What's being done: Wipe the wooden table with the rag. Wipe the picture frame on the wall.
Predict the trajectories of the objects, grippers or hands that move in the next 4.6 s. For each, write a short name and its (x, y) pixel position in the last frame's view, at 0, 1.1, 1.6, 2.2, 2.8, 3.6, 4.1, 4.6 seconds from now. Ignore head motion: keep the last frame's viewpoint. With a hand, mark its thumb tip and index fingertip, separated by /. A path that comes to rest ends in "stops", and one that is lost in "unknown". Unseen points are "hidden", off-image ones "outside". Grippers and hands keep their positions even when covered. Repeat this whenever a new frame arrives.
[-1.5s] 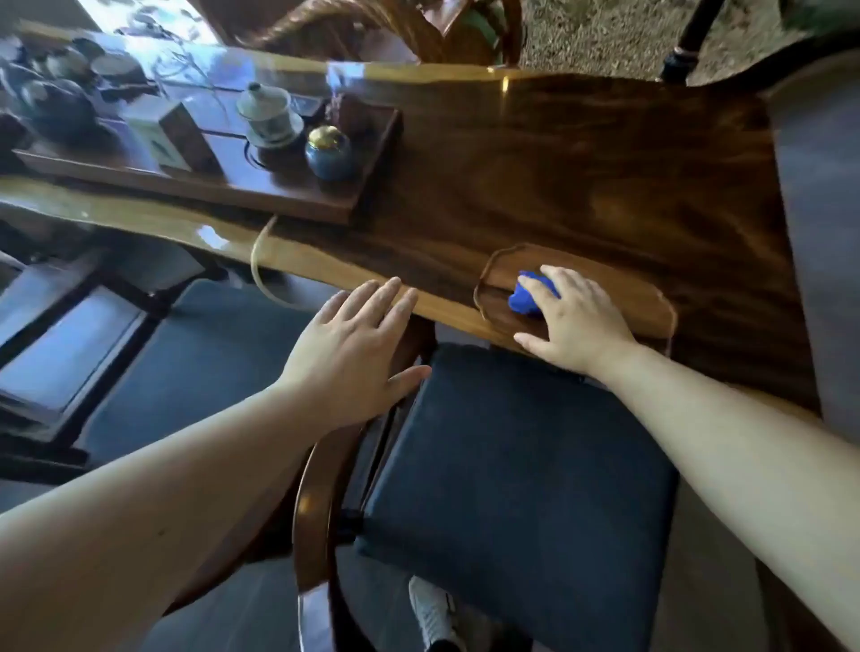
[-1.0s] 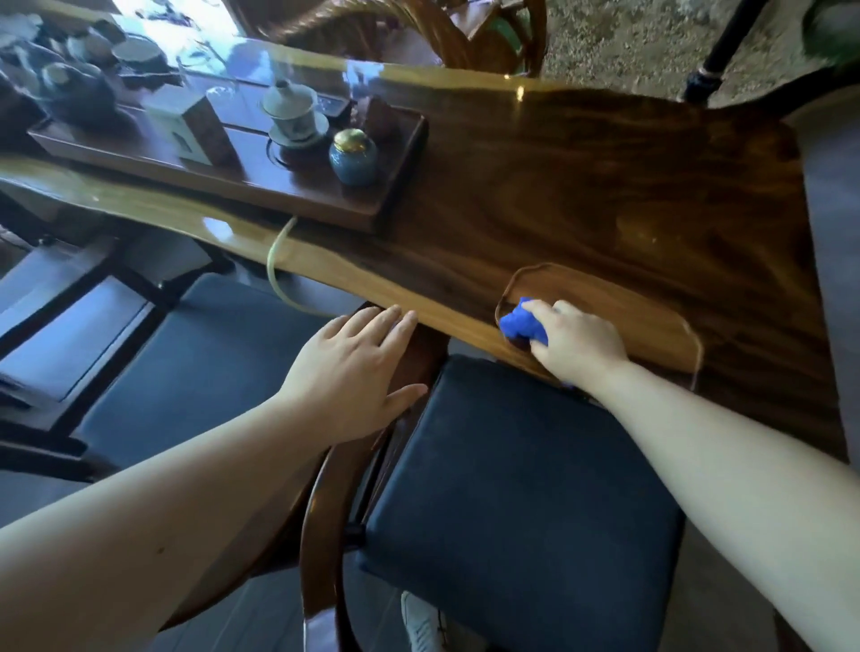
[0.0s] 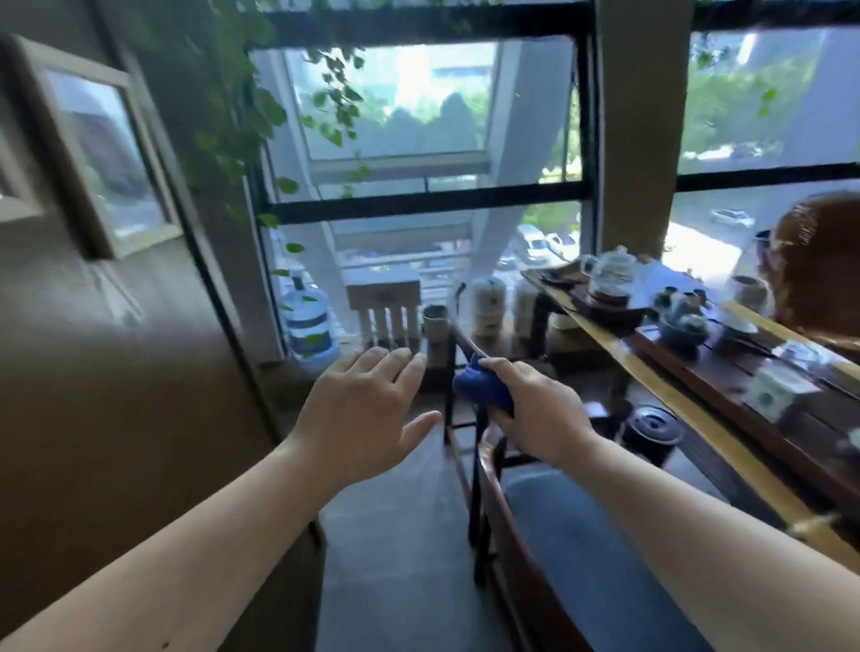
blue rag: (482, 384) (154, 128) (110, 113) (138, 150) (164, 182) (160, 227) (170, 127) outside
left hand: (435, 416)/(409, 365) (106, 124)/(61, 41) (95, 147)/(53, 46) (107, 157)/(51, 44) (104, 159)/(49, 41) (105, 162)/(47, 44) (107, 73)/outside outside
right hand: (487, 413)/(480, 362) (153, 132)/(143, 100) (105, 121)/(103, 103) (135, 159)/(133, 139) (164, 196)/(161, 178) (160, 245)/(142, 224) (166, 144)/(152, 116) outside

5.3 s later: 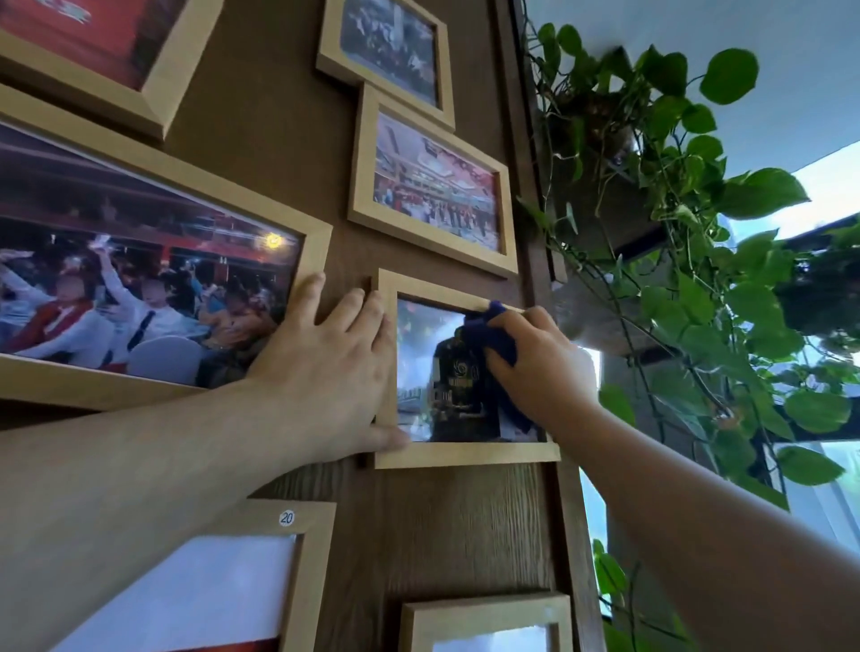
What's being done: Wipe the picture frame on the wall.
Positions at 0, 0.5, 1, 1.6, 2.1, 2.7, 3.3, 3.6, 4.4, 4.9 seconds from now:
blue rag: (492, 347) (435, 375) (445, 413) (547, 430) (333, 507) outside outside outside outside outside
left hand: (418, 430)/(393, 297) (418, 440)/(392, 297) (421, 443)/(391, 298) (417, 461)/(392, 315) outside/(132, 406) outside/(77, 465) outside/(74, 449) outside/(68, 453) outside/(70, 449) outside
right hand: (487, 347)/(491, 319) (426, 387)/(427, 350) (440, 422)/(437, 386) (543, 438)/(542, 408) (312, 523)/(329, 452) outside/(30, 585) outside outside outside outside

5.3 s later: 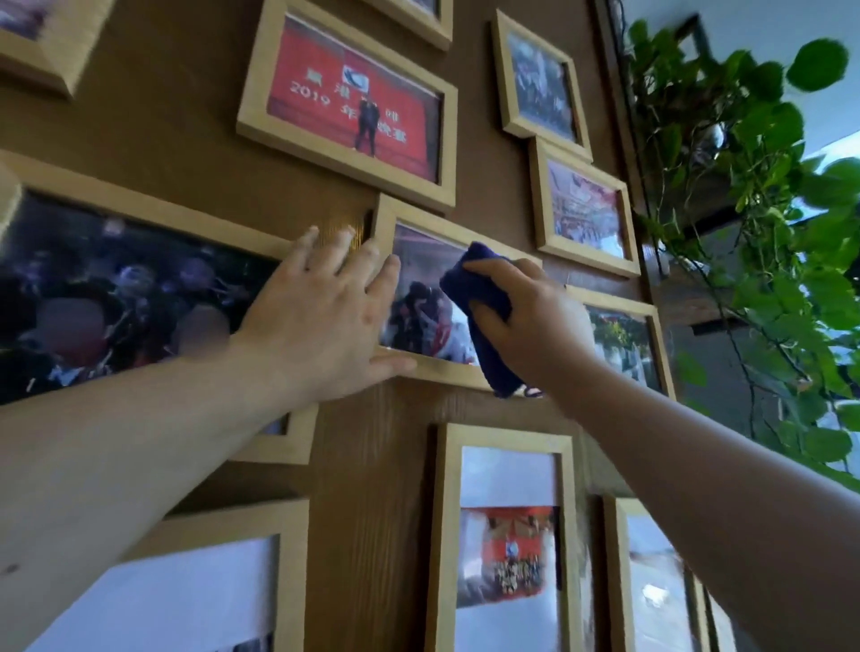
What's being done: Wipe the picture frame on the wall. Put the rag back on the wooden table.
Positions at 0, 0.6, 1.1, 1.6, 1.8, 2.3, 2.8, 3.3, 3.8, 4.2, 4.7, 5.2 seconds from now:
blue rag: (480, 296) (474, 286) (414, 298) (480, 336) (408, 332) (521, 352) (572, 373) (660, 452) (784, 605) outside hidden hidden
left hand: (426, 355)/(394, 245) (412, 367)/(386, 257) (413, 362)/(385, 253) (411, 368)/(383, 259) (412, 364)/(386, 254) (408, 370)/(380, 260) (437, 391)/(416, 294) (625, 506)/(603, 419) (732, 639)/(690, 527) outside unknown
right hand: (476, 302)/(472, 259) (475, 287)/(473, 258) (410, 307)/(396, 270) (481, 350)/(467, 319) (404, 350)/(387, 314) (524, 373)/(507, 345) (575, 390)/(559, 357) (669, 470)/(644, 433) (797, 624)/(745, 533) outside unknown

